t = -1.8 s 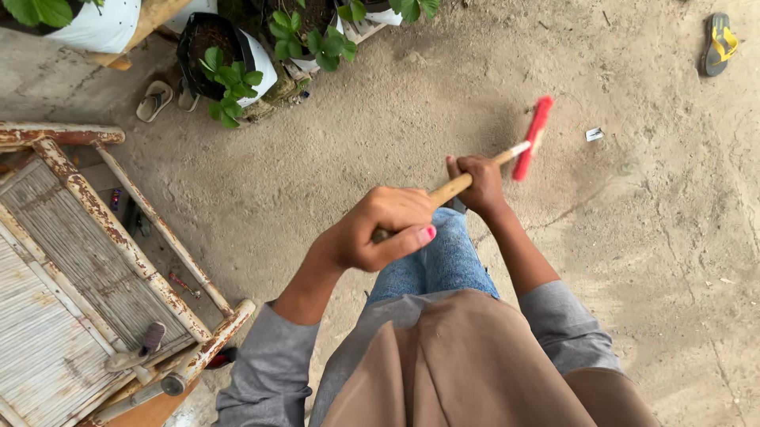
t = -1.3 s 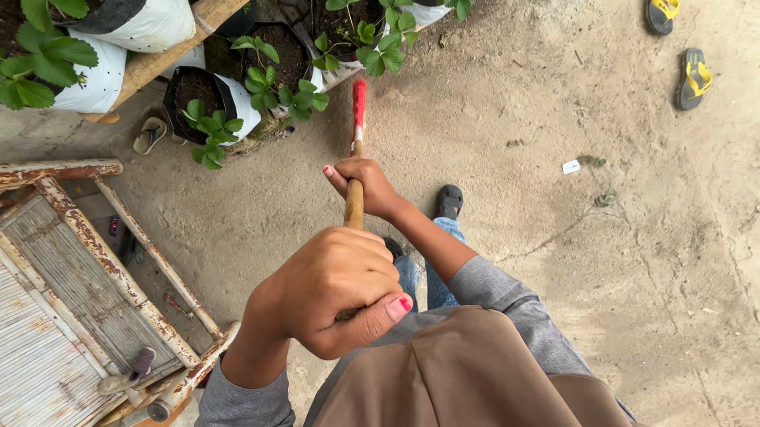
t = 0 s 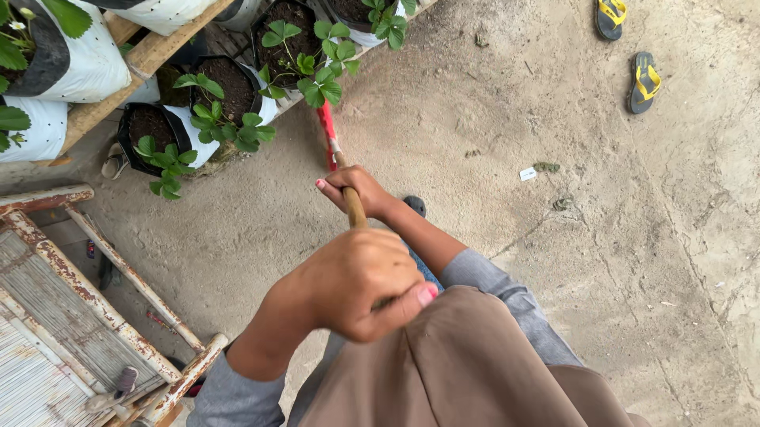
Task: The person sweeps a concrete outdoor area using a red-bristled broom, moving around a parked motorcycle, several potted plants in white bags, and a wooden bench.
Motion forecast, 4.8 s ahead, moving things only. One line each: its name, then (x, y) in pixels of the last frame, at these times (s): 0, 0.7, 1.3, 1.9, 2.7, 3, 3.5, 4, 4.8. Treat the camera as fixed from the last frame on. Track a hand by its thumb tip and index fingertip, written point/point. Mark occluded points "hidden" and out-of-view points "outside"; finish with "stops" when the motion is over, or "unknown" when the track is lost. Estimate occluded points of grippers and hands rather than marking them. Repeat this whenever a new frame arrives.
red broom with wooden handle: (341, 163) (376, 143) (505, 136) (375, 58) (551, 3) outside outside (695, 74) outside
left hand: (429, 300)/(398, 301) (394, 303)/(375, 303) (421, 205)/(393, 207) (411, 66)/(385, 83) (499, 7)/(460, 11) (623, 27)/(586, 27) outside (695, 58)/(660, 65) outside
right hand: (321, 182)/(344, 192) (340, 168)/(360, 184) (442, 141)/(457, 163) (344, 71)/(361, 95) (469, 30)/(466, 65) outside/(457, 29) (529, 23)/(527, 59) (574, 86)/(575, 111) outside

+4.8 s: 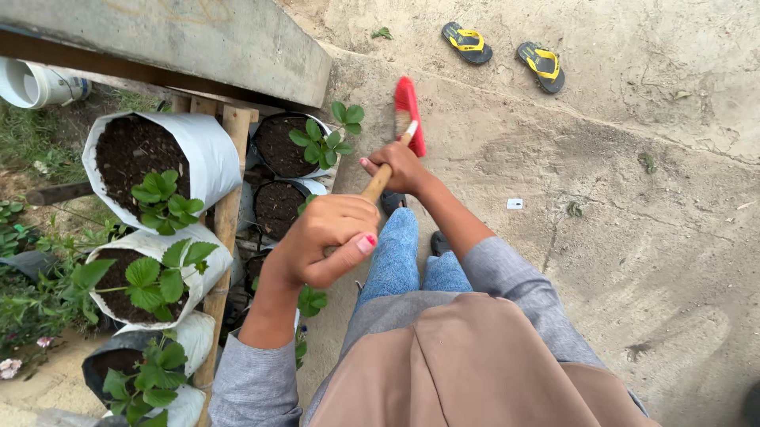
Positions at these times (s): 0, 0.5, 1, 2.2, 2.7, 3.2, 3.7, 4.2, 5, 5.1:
red broom with wooden handle: (382, 176) (299, 85) (414, 67) (483, 48) (634, 110) (673, 96) outside outside outside outside
left hand: (373, 243)/(355, 251) (299, 147)/(282, 161) (316, 102)/(294, 111) (585, 136)/(567, 133) (594, 155)/(571, 156) outside (675, 224)/(665, 214) outside outside outside
right hand: (361, 164)/(384, 172) (288, 84)/(310, 103) (374, 95)/(392, 114) (410, 81)/(425, 106) (534, 125)/(541, 144) (538, 113)/(547, 138) (646, 129)/(649, 152) (676, 196)/(654, 224) outside outside/(746, 182)

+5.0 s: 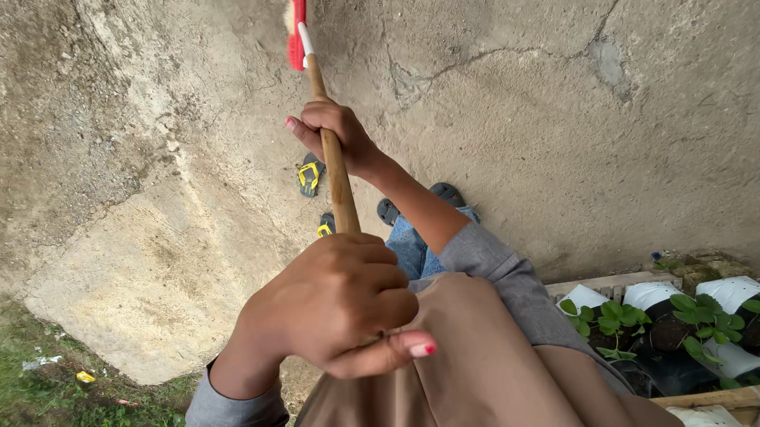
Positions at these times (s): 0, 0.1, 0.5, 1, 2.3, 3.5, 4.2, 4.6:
red broom with wooden handle: (321, 95) (353, 106) (404, 151) (407, 9) outside outside outside outside
left hand: (421, 338)/(369, 323) (371, 374)/(332, 341) (377, 252)/(353, 266) (471, 234)/(401, 227) outside outside outside outside
right hand: (289, 125)/(323, 139) (313, 139)/(348, 151) (365, 162)/(385, 178) (346, 79)/(380, 93) (482, 17)/(502, 34) outside outside outside

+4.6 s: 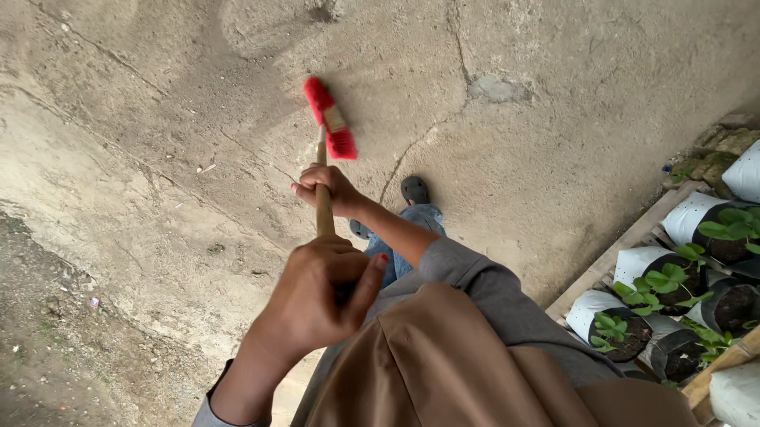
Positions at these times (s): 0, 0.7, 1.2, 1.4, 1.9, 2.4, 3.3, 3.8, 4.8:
red broom with wooden handle: (322, 159) (381, 0) outside outside (199, 84) (145, 55) (63, 99) outside outside
left hand: (377, 262)/(354, 294) (338, 69)/(344, 116) outside/(292, 56) outside/(240, 78) (297, 66)/(304, 117) (23, 196)/(90, 196) outside outside/(1, 119) outside
right hand: (297, 189)/(322, 194) (351, 83)/(376, 79) (223, 91)/(257, 78) (279, 69)/(315, 60) (238, 127)/(263, 121) (211, 127)/(242, 113) (139, 123)/(168, 112) (80, 117)/(104, 109) (3, 16)/(25, 2)

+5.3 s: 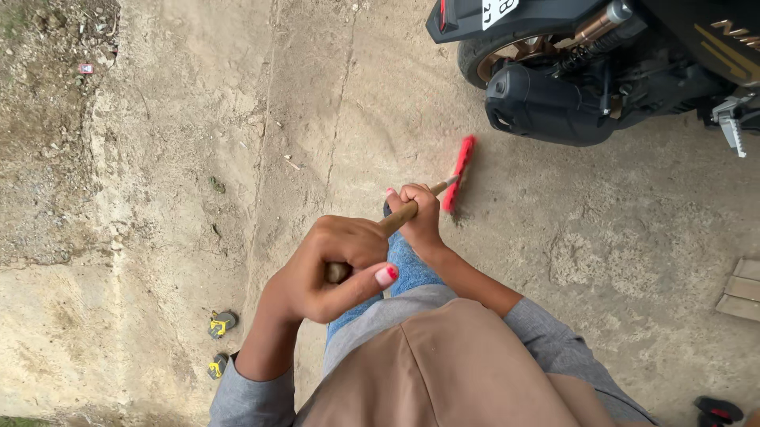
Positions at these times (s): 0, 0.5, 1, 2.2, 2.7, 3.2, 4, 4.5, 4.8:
red broom with wooden handle: (410, 209) (300, 114) (265, 272) (249, 274) (231, 406) (190, 330) (145, 355) outside (153, 290)
left hand: (393, 282)/(361, 290) (421, 241)/(397, 254) outside (286, 397)/(305, 399) outside outside outside outside (169, 408)/(170, 426)
right hand: (386, 192)/(408, 210) (309, 132)/(332, 137) (285, 281)/(304, 276) (297, 270)/(307, 259) (293, 390)/(299, 363) (250, 319)/(263, 302) (213, 336)/(221, 323) (203, 417)/(216, 397) (218, 289)/(231, 278)

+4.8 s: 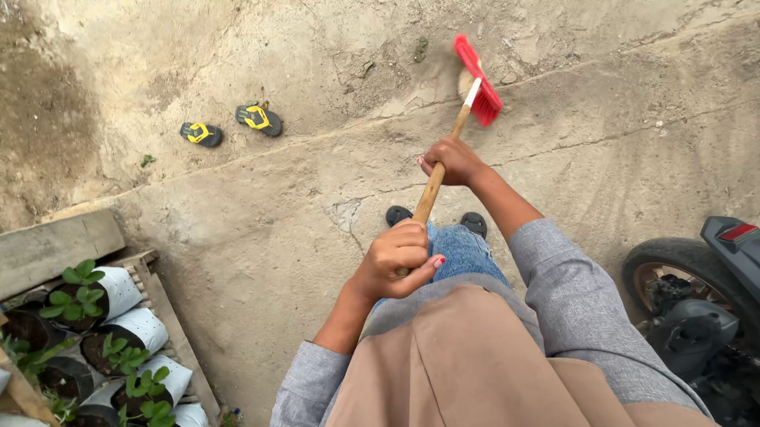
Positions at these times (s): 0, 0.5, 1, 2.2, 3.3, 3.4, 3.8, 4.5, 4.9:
red broom with wooden handle: (456, 130) (678, 96) (730, 163) outside outside outside outside outside outside
left hand: (441, 264)/(416, 272) (647, 214)/(595, 201) outside outside outside outside outside outside outside
right hand: (420, 163)/(437, 171) (558, 112)/(580, 132) (634, 141)/(626, 172) outside outside outside outside outside outside

